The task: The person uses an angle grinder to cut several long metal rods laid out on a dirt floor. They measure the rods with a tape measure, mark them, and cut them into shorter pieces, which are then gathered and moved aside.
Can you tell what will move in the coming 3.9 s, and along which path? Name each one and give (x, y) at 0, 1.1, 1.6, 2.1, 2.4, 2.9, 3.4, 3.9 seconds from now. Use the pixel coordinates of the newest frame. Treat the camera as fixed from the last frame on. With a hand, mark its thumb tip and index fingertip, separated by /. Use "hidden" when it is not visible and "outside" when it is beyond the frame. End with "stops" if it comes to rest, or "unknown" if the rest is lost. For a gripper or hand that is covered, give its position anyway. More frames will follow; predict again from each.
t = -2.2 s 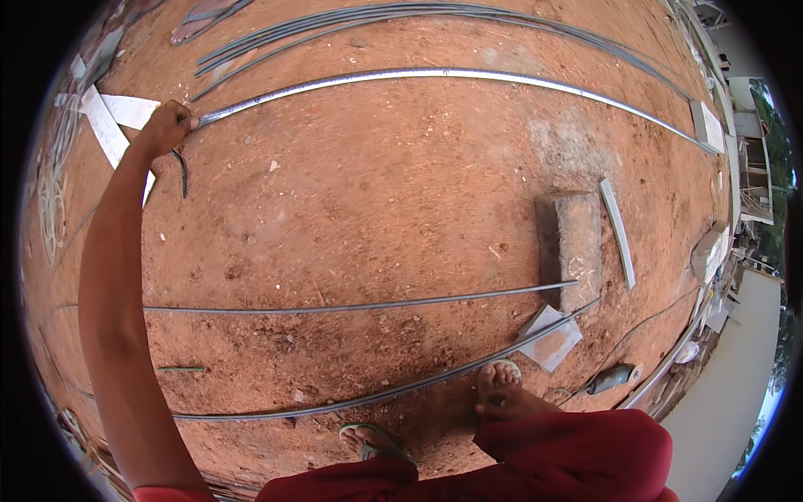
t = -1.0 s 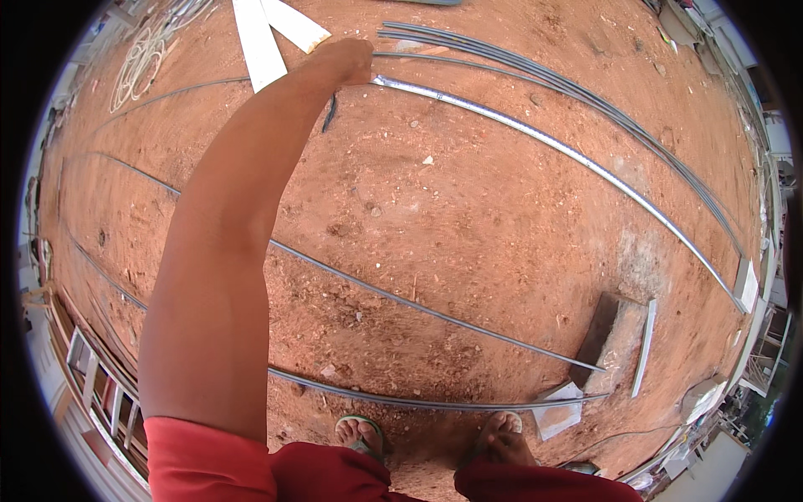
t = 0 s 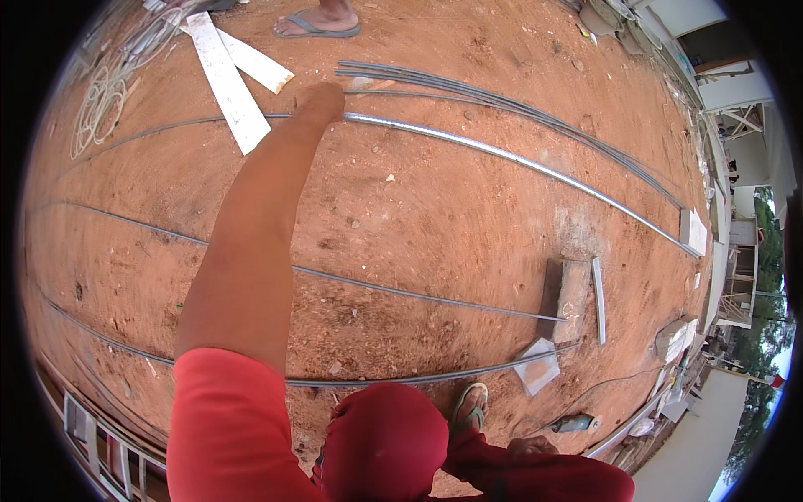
tape measure: (345, 117) (325, 114) (329, 116) stops
white chalk piece: hidden (453, 242) (448, 133) (420, 117) (411, 120) (408, 121) (406, 124) (411, 115)
left hand: (330, 111)/(329, 100) (328, 115)/(313, 98) (329, 112)/(317, 98) (329, 111)/(313, 102) (326, 115)/(316, 101) (328, 117)/(316, 108) stops

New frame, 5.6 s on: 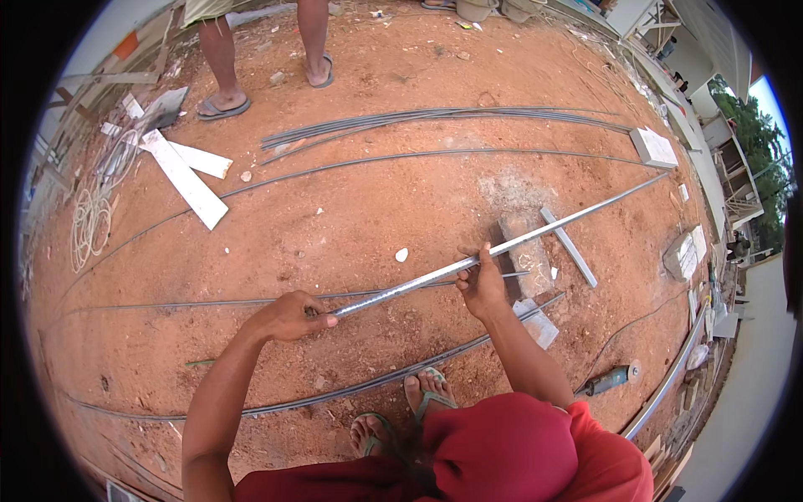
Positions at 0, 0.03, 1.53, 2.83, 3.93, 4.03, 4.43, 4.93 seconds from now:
tape measure: (331, 315) (333, 316) (340, 324) (458, 196) (467, 189) stops
long steel rod: (364, 159) (364, 159) (364, 159) (364, 159) (291, 197) (293, 200) (267, 230) (311, 266)
left hand: (336, 326)/(323, 322) (336, 326)/(323, 321) (346, 307)/(336, 303) (238, 310)/(231, 298) (232, 304)/(224, 298) (223, 291)/(218, 289) (168, 268)/(156, 254) (192, 298)/(185, 295)
right hand: (486, 247)/(460, 254) (483, 248)/(456, 256) (370, 300)/(378, 298) (450, 198)/(454, 168) (396, 184)/(397, 177) (401, 187)/(401, 180) (418, 204)/(417, 199) (431, 247)/(427, 238)

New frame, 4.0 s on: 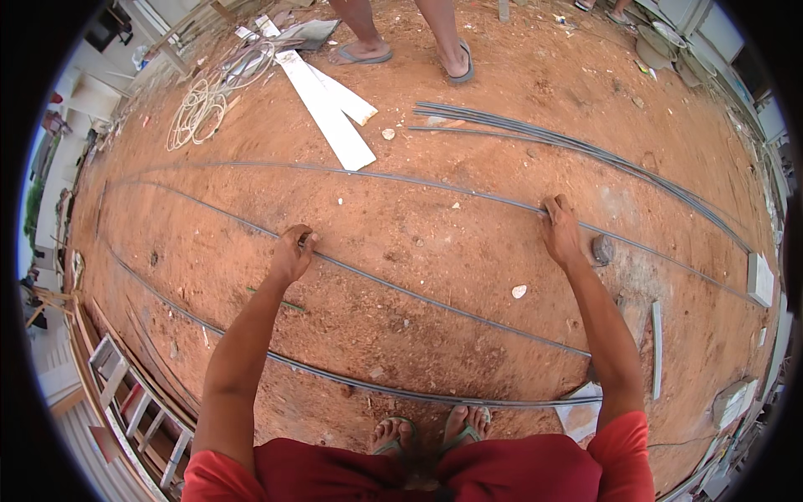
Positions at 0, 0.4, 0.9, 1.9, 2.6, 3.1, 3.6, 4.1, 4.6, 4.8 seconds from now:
long steel rod: (433, 184) (396, 207) (424, 261) (454, 273) (475, 292) (496, 302) (485, 286) (519, 321) (530, 312) (543, 314)
long steel rod: (333, 378) (333, 378) (333, 378) (333, 378) (333, 378) (333, 378) (354, 397) (427, 404) (427, 407) (435, 411)
left hand: (318, 239)/(312, 233) (267, 195)/(258, 176) (281, 230)/(274, 224) (286, 222)/(281, 215) (287, 240)/(278, 238) (333, 257)/(327, 255) (335, 252)/(322, 249) (423, 295)/(409, 290) (467, 294)/(452, 291) (495, 304)/(478, 299)
right hand: (543, 216)/(546, 209) (555, 246)/(557, 240) (546, 292)/(547, 283) (525, 297)/(535, 292) (554, 316)/(563, 310) (600, 327)/(606, 322) (506, 422)/(511, 413) (587, 411)/(587, 405) (604, 412)/(605, 398) (613, 412)/(617, 404)

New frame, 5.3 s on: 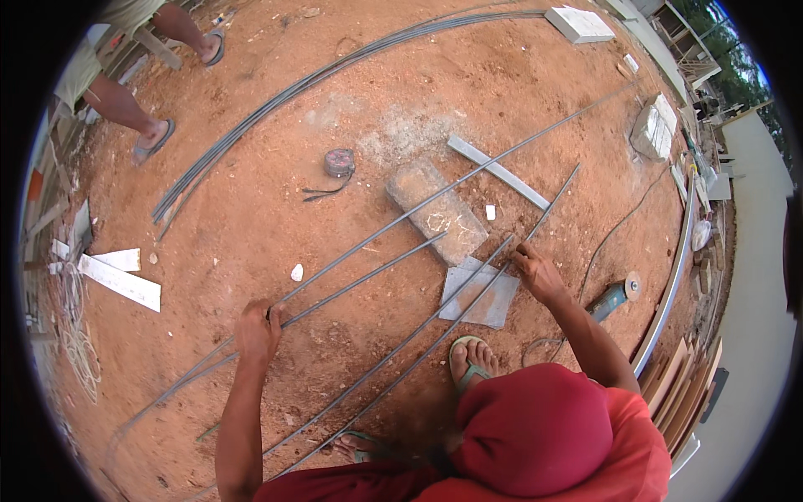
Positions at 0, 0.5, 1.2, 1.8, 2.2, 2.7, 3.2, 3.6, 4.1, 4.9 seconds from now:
tape measure: (340, 162) (340, 162) (336, 163) (345, 336) (298, 388) (305, 330) (323, 318) (278, 402) (359, 318) (495, 168)
long steel rod: (329, 267) (380, 230) stops
long steel rod: (383, 395) (411, 369) stops
left hand: (279, 305)/(267, 310) (320, 216)/(306, 206) (336, 180)/(331, 150) (358, 347)/(342, 299) (296, 381)/(299, 376) (312, 332)/(316, 339) (322, 324)/(321, 325) (274, 397)/(275, 397) (356, 319)/(351, 329) (509, 155)/(506, 167)
right hand: (522, 266)/(514, 258) (411, 266)/(412, 258) (414, 248)/(408, 241) (370, 313)/(380, 309) (584, 136)/(573, 142) (338, 322)/(331, 303) (341, 297)/(339, 315) (580, 140)/(568, 142) (604, 126)/(585, 122) (569, 219)/(577, 216)

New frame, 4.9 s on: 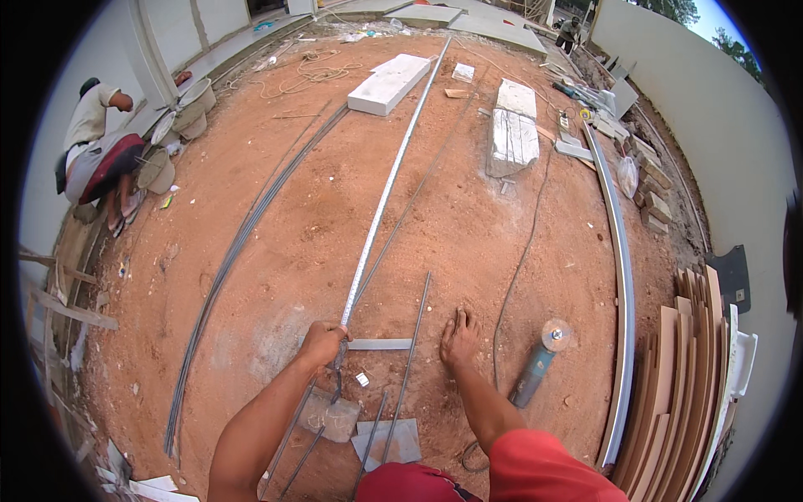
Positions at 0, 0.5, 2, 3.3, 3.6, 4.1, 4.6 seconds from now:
tape measure: (340, 348) (384, 275) (420, 183) stops
left hand: (344, 330)/(348, 341) (396, 261)/(397, 267) (428, 171)/(431, 179) stops
right hand: (452, 322)/(461, 309) (449, 326)/(459, 313) (439, 336)/(452, 323) stops

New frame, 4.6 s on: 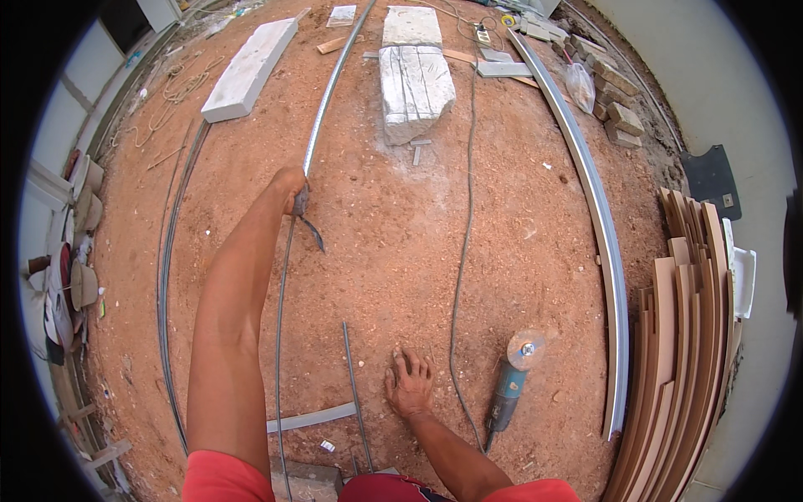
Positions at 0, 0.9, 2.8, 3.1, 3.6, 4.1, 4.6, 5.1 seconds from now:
tape measure: (300, 200) (293, 201) (266, 339) (263, 465) (284, 469) (290, 470) (292, 471) (299, 471)
left hand: (304, 178)/(310, 185) (296, 181)/(302, 187) (267, 313)/(274, 327) (262, 457)/(271, 466) (282, 470)/(286, 469) (289, 472)/(293, 472) (293, 475)/(298, 476) (299, 474)/(302, 475)
right hand: (387, 374)/(397, 353) (388, 374)/(396, 353) (396, 365)/(405, 345) (394, 359)/(402, 340) (397, 353)/(406, 333) stops

